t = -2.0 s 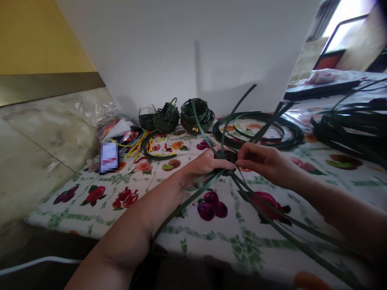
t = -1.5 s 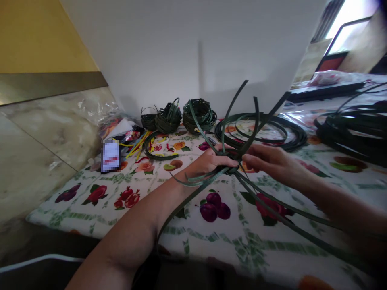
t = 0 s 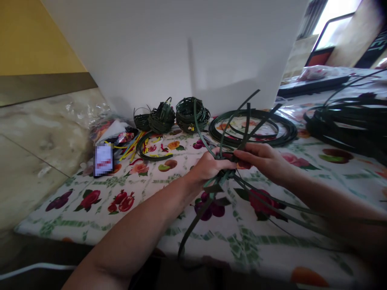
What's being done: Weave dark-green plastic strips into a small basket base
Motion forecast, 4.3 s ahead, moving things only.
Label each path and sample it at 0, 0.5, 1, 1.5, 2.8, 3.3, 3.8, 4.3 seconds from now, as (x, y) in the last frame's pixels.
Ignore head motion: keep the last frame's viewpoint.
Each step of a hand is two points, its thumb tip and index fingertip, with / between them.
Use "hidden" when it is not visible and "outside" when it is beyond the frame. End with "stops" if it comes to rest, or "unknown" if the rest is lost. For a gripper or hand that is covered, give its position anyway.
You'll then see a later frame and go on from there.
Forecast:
dark-green woven strip basket base: (227, 166) (228, 166) (224, 166) (225, 164) (225, 163) (222, 164) (237, 155) (228, 184)
left hand: (246, 167)/(235, 157) (243, 165)/(233, 153) (237, 165)/(229, 156) (239, 161)/(233, 157) (231, 140)/(227, 153) (222, 143)/(216, 157) (231, 155)/(230, 149) unknown
right hand: (231, 151)/(242, 162) (239, 149)/(250, 164) (232, 155)/(245, 170) (234, 150)/(243, 175) (229, 150)/(238, 168) (225, 153)/(240, 171) (237, 142)/(242, 159) (223, 172)/(241, 182)

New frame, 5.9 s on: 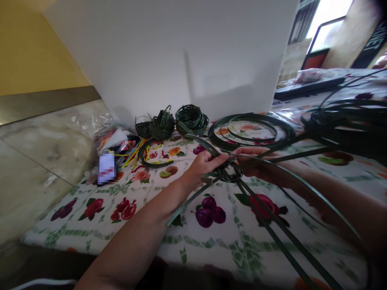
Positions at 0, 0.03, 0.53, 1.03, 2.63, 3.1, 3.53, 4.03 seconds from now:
dark-green woven strip basket base: (229, 169) (229, 169) (229, 170) (223, 167) (223, 172) (223, 165) (226, 166) (228, 159)
left hand: (233, 153)/(230, 160) (233, 153)/(230, 160) (231, 153)/(227, 163) (228, 150)/(224, 156) (233, 156)/(224, 162) (219, 143)/(216, 156) (226, 153)/(220, 157) (217, 146)/(216, 153)
right hand: (239, 158)/(233, 157) (240, 158)/(232, 156) (241, 157)/(237, 155) (240, 170)/(239, 166) (233, 160)/(242, 167) (228, 157)/(245, 172) (229, 154)/(246, 171) (233, 147)/(250, 165)

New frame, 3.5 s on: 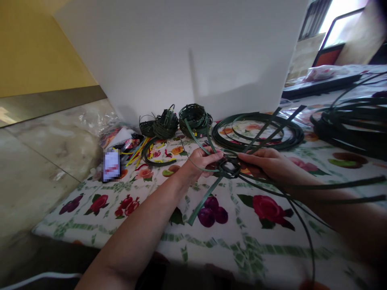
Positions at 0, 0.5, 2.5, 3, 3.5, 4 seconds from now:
left hand: (229, 152)/(223, 157) (220, 145)/(219, 152) (217, 154)/(219, 155) unknown
right hand: (233, 154)/(250, 171) (237, 147)/(254, 166) (233, 154)/(243, 170) (233, 153)/(248, 170) unknown

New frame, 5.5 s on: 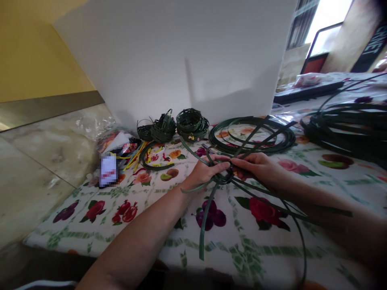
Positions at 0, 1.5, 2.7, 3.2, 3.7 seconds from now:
dark-green woven strip basket base: (223, 172) (222, 170) (221, 175) (207, 164) (211, 162)
left hand: (234, 162)/(230, 160) (226, 152)/(225, 161) (235, 170)/(228, 169) (215, 152)/(209, 154) (213, 147)/(207, 149)
right hand: (228, 159)/(237, 174) (228, 161)/(236, 172) (228, 160)/(234, 173) (270, 119)/(270, 132) (261, 146)/(251, 141)

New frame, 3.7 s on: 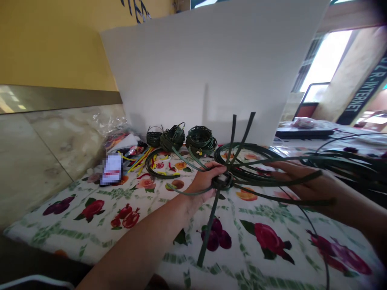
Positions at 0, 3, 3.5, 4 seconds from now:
left hand: (230, 166)/(220, 167) (233, 173)/(225, 176) (239, 178)/(229, 173) (237, 177)/(226, 172)
right hand: (272, 174)/(261, 167) (241, 174)/(241, 178) (238, 177)/(241, 184) (250, 164)/(244, 170)

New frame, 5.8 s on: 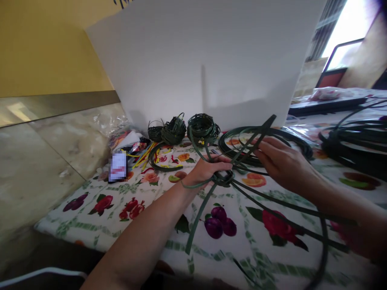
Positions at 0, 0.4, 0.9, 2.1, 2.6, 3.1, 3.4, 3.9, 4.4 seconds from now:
dark-green woven strip basket base: (223, 175) (224, 175) (224, 176) (227, 176) (229, 171) (230, 174) (230, 174) (224, 172) (221, 167)
left hand: (239, 165)/(230, 162) (241, 168)/(232, 163) (235, 169)/(230, 166) (239, 157)/(227, 166) (241, 159)/(227, 162) (237, 156)/(227, 163) (237, 158)/(227, 164) (229, 158)/(222, 162) (226, 146)/(218, 160)
right hand: (253, 152)/(252, 157) (248, 166)/(253, 175) (242, 166)/(238, 169) (243, 168)/(245, 174) (243, 162)/(244, 166) (248, 161)/(250, 166) (245, 166)/(249, 169) (236, 170)/(236, 168) (238, 162)/(237, 167)

